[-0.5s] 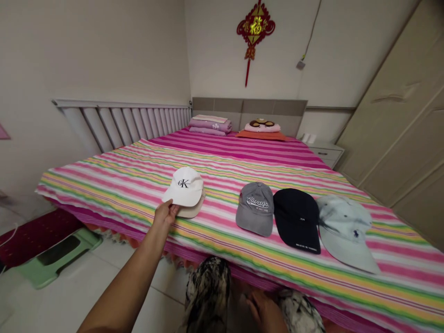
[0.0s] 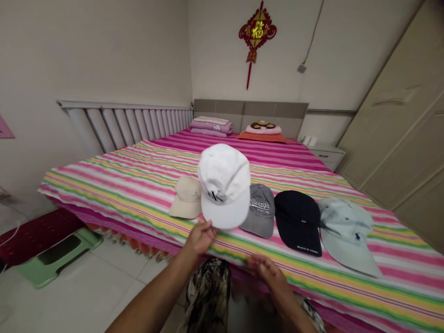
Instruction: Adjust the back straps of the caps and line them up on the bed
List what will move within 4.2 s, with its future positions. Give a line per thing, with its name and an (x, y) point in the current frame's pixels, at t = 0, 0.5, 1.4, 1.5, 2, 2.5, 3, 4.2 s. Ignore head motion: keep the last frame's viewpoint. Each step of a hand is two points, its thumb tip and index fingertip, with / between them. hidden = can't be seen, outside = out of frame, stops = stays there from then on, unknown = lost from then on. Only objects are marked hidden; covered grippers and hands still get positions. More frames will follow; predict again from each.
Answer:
white CK baseball cap: (224, 185) (254, 276) (270, 304) (272, 310) (267, 323) (266, 328) (264, 329) (261, 329)
left hand: (213, 221)/(211, 206) (219, 244)/(230, 240) (237, 249)/(241, 242) (240, 250)/(244, 244) (250, 258)/(250, 255) (253, 256)/(253, 258) (256, 259)/(256, 260) (258, 265)/(259, 264)
right hand: (261, 263)/(253, 259) (285, 256)/(272, 242) (320, 291)/(289, 268) (319, 300)/(295, 279) (320, 308)/(316, 307) (323, 292)/(313, 294) (291, 272)/(288, 278) (275, 271)/(275, 281)

